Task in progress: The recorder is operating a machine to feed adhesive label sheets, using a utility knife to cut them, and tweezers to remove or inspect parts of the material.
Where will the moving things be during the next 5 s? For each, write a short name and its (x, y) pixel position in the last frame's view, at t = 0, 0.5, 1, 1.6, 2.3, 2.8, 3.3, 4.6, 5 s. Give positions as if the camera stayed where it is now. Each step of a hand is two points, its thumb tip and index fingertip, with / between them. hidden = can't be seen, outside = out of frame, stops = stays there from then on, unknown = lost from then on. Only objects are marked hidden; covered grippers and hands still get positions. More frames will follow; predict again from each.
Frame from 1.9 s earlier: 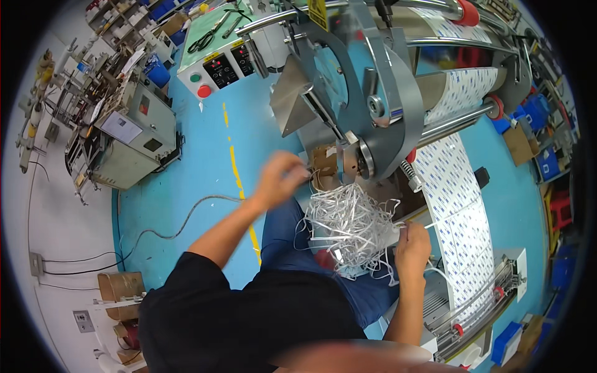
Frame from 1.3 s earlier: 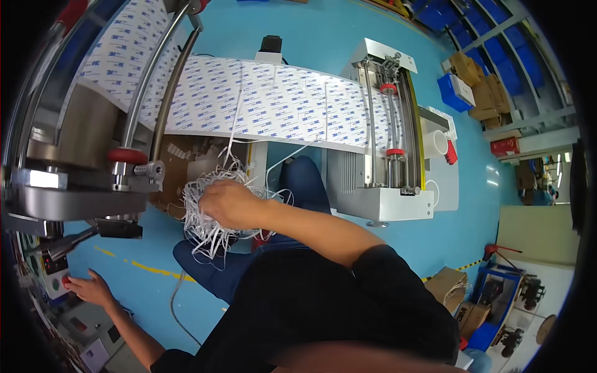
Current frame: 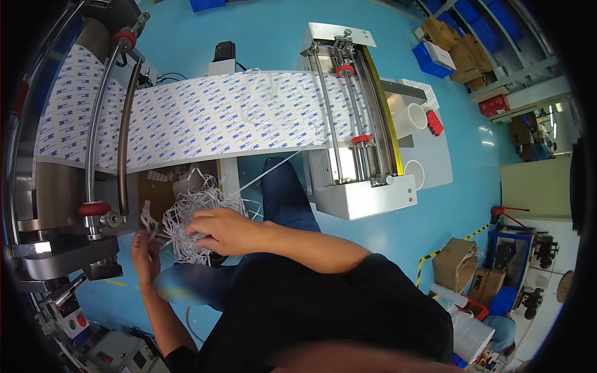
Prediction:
long white paper trim strip: (267, 173) (274, 175) (277, 174) (282, 168) (282, 168) (282, 168) (282, 168) (324, 159) (325, 160)
left hand: (142, 235)/(149, 236) (138, 241)/(145, 245) (257, 210)/(257, 206) (265, 223)/(267, 215) (270, 141)/(270, 127) (312, 111)/(313, 106) (309, 117)/(310, 114) (321, 148)/(321, 140) (315, 156)/(316, 153)
right hand: (202, 243)/(195, 237) (237, 238)/(242, 234) (271, 245)/(276, 239) (267, 216)/(272, 223) (402, 244)/(390, 221) (408, 229)/(397, 210) (402, 229)/(391, 210) (353, 144)/(356, 133) (359, 155)/(361, 142)

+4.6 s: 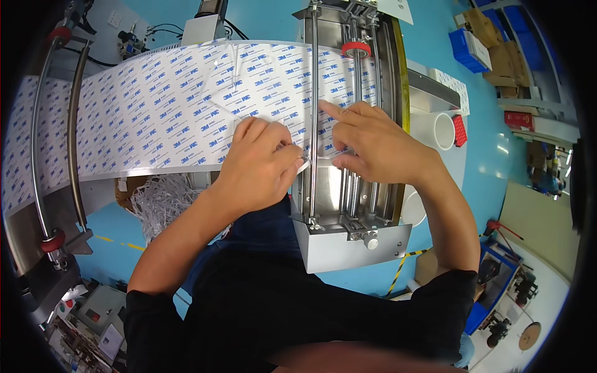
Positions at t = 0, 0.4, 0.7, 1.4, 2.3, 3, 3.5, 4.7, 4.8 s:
long white paper trim strip: (303, 167) (306, 166) (306, 166) (288, 176) (231, 194) (239, 193) (232, 185) (228, 195) (219, 201)
left hand: (294, 164)/(296, 153) (285, 174)/(286, 170) (283, 174)/(284, 173) (262, 189)/(259, 185) (188, 212)/(186, 201) (200, 221)/(193, 208) (190, 220)/(183, 209) (191, 243)/(187, 238) (184, 242)/(180, 238)
right hand: (344, 162)/(351, 149) (347, 180)/(354, 166) (339, 179)/(345, 159) (365, 189)/(361, 167) (363, 182)/(359, 164) (291, 187)/(287, 183) (305, 169)/(300, 163) (194, 133)/(187, 95) (184, 158)/(171, 120)

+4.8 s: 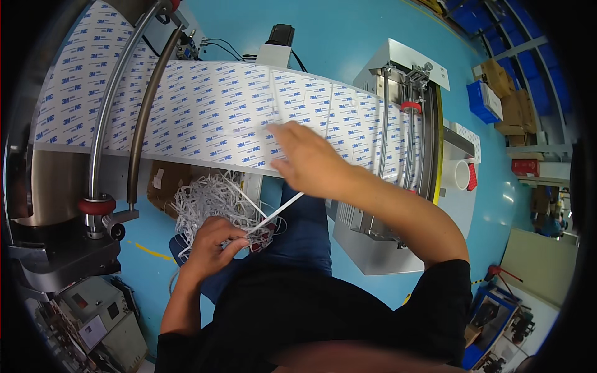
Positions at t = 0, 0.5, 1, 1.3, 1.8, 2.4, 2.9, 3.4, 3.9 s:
long white paper trim strip: (276, 214) (276, 192) (279, 202) (278, 204) (280, 205) (256, 210) (273, 198) (232, 208) (220, 206)
left hand: (246, 242)/(243, 238) (231, 208)/(229, 200) (236, 223)/(234, 216) (235, 223)/(234, 217) (233, 223)/(231, 217) (235, 222)/(231, 215) (225, 219)/(223, 215) (167, 231)/(171, 233) (159, 250)/(159, 252)
right hand: (277, 165)/(273, 129) (355, 120)/(354, 99) (356, 108)/(355, 98) (362, 83)/(362, 78) (347, 73)/(341, 63) (283, 181)/(266, 171) (255, 267)/(242, 245) (282, 289)/(260, 276) (322, 142)/(302, 114)

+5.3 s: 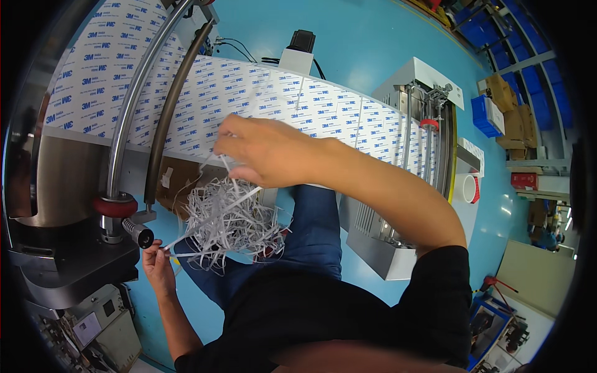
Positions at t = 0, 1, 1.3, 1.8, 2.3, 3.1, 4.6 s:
long white paper trim strip: (219, 215) (239, 218) (238, 218) (238, 214) (236, 208) (234, 198) (202, 177)
left hand: (159, 252)/(157, 248) (157, 245)/(157, 243) (157, 244)/(158, 243) (156, 244)/(157, 242) (158, 242)/(158, 242) (160, 246)/(158, 243) (243, 213)/(231, 195)
right hand: (241, 174)/(228, 157) (309, 84)/(305, 72) (304, 74)/(304, 72) (302, 49)/(299, 45) (302, 94)/(301, 75) (271, 185)/(252, 168) (220, 187)/(213, 157)

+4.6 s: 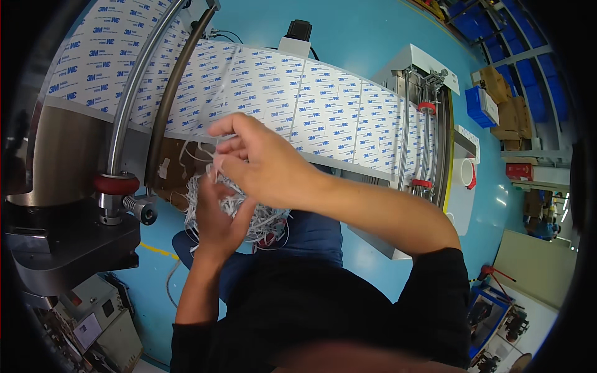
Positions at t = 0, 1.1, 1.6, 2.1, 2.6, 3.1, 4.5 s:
long white paper trim strip: (203, 159) (250, 167) (257, 172) (253, 175) hidden hidden hidden
clear adhesive tape scrap: hidden (303, 162) (298, 83) (330, 26) (477, 131) (480, 240) (376, 256)
left hand: (246, 195)/(233, 177) (216, 165)/(224, 174) (234, 167)/(234, 174) (226, 174)/(227, 174) (183, 209)/(181, 205) (149, 236)/(149, 235) (372, 241)/(373, 236)
right hand: (223, 165)/(216, 136) (321, 164)/(314, 149) (301, 87)/(299, 76) (334, 25)/(338, 23) (481, 136)/(479, 126) (480, 240)/(487, 233) (377, 257)/(374, 244)

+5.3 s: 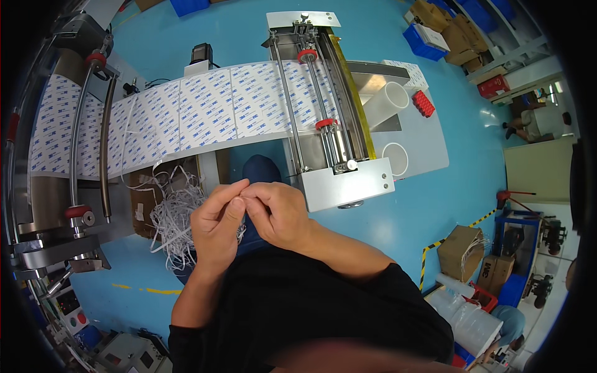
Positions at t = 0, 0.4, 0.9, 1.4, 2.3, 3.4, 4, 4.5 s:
clear adhesive tape scrap: (243, 196) (208, 208) hidden hidden hidden hidden hidden hidden
left hand: (243, 201)/(248, 184) (202, 205)/(208, 200) (141, 214)/(147, 215) (149, 218)/(148, 217) (298, 110)/(299, 107) (326, 126)/(332, 119) (327, 125)/(328, 113) (326, 105)/(325, 102)
right hand: (247, 196)/(252, 186) (240, 239)/(223, 216) (282, 231)/(281, 228) (368, 169)/(373, 169) (359, 141)/(362, 134) (375, 142)/(380, 138) (378, 147)/(381, 142) (382, 149)/(385, 145)

